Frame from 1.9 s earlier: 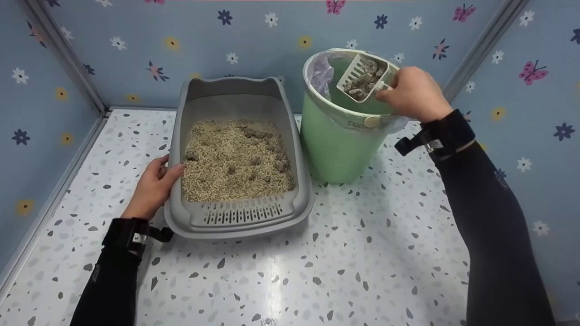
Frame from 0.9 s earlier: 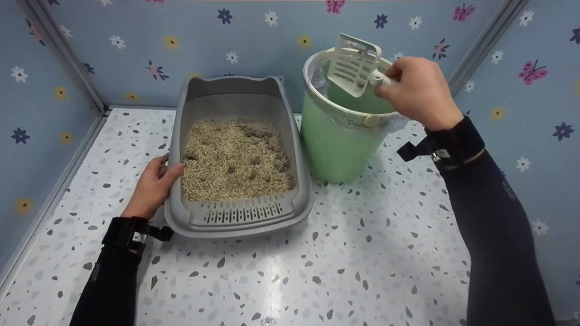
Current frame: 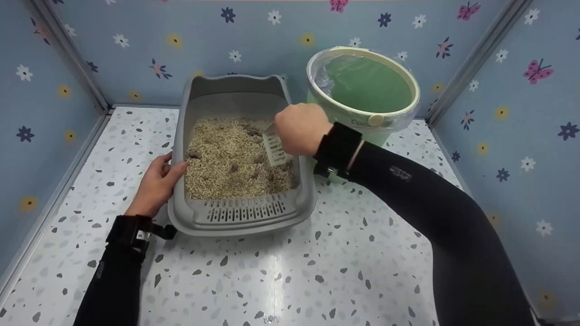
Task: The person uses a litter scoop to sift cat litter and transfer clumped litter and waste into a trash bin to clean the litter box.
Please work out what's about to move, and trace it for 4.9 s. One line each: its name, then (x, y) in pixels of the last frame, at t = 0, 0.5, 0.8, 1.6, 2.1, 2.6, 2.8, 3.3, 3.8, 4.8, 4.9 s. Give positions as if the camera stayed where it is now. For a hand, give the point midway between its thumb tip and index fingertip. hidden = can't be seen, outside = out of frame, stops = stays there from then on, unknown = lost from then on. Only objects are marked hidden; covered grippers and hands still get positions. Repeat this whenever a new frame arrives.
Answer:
white slotted litter scoop: (276, 147) (281, 164) (283, 165) (288, 167) (270, 168) (247, 166) (241, 166) (234, 161) (228, 157) (216, 150) (214, 149)
right hand: (288, 132) (266, 119) (271, 128) (280, 130) (274, 140) (259, 150) (251, 152) (242, 151) (236, 145) (228, 139) (228, 139)

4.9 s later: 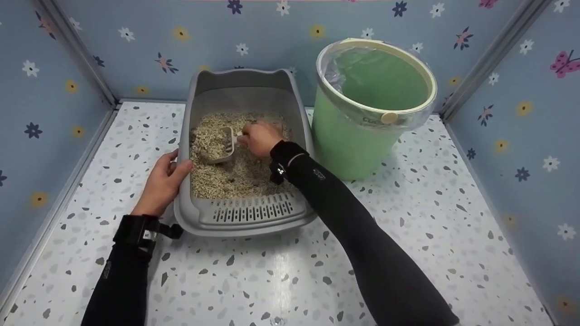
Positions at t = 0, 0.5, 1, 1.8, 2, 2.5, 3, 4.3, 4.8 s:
white slotted litter scoop: (221, 146) (218, 145) (216, 147) (216, 149) (215, 150) (215, 152) (216, 149) (248, 129) (240, 121)
right hand: (235, 135) (235, 136) (235, 139) (233, 142) (233, 144) (235, 147) (236, 146) (270, 142) (263, 142)

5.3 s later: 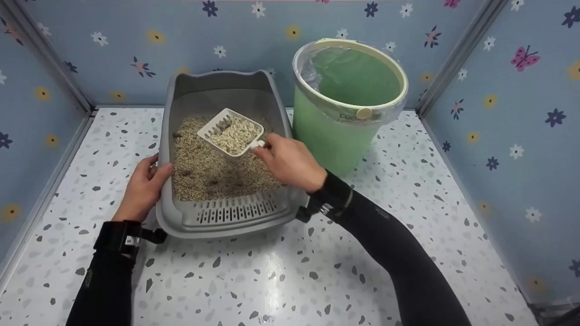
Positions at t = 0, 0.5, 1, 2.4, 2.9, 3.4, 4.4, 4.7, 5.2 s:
white slotted litter scoop: (233, 133) (234, 132) (240, 130) hidden (252, 141) (256, 142) (263, 142) (263, 144) (254, 139)
bunch of gray litter clumps: hidden (236, 135) (244, 136) hidden (252, 143) (256, 143) (263, 144) (262, 145) (253, 140)

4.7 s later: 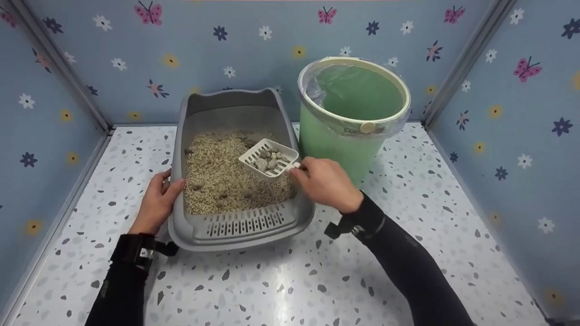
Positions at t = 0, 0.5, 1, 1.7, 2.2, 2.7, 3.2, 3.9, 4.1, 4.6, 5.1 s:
white slotted litter scoop: (271, 158) (262, 154) (262, 167) (261, 154) (266, 138) (280, 111) (326, 75) (351, 85) (350, 89) (347, 84) (335, 69)
bunch of gray litter clumps: (270, 160) (261, 155) (264, 168) (261, 155) (266, 140) (278, 112) (325, 77) (350, 87) (351, 91) hidden hidden
right hand: (285, 165) (280, 171) (276, 175) (281, 167) (288, 152) (305, 127) (343, 95) (361, 99) (364, 100) (371, 95) (357, 87)

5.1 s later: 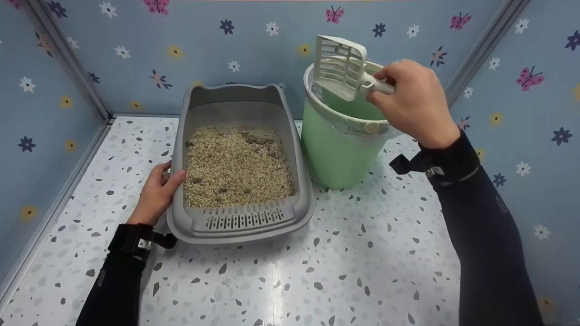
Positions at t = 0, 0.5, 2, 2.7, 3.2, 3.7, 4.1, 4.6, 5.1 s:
white slotted litter scoop: (343, 68) (267, 122) (245, 183) (222, 184) (206, 174) (213, 159) (227, 149) (232, 144) (242, 142)
right hand: (363, 87) (287, 128) (257, 166) (236, 170) (228, 167) (233, 156) (246, 147) (252, 139) (260, 137)

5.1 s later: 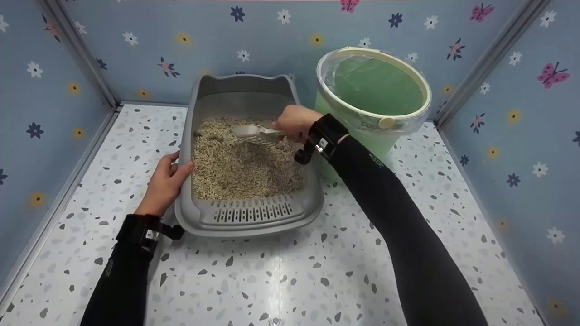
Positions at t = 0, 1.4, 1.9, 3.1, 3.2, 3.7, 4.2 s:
white slotted litter scoop: (251, 134) (275, 132) (282, 133) (273, 129) (272, 129) (270, 127) (262, 122)
right hand: (270, 130) (282, 121) (283, 106) (275, 101) (274, 101) (272, 104) (264, 101)

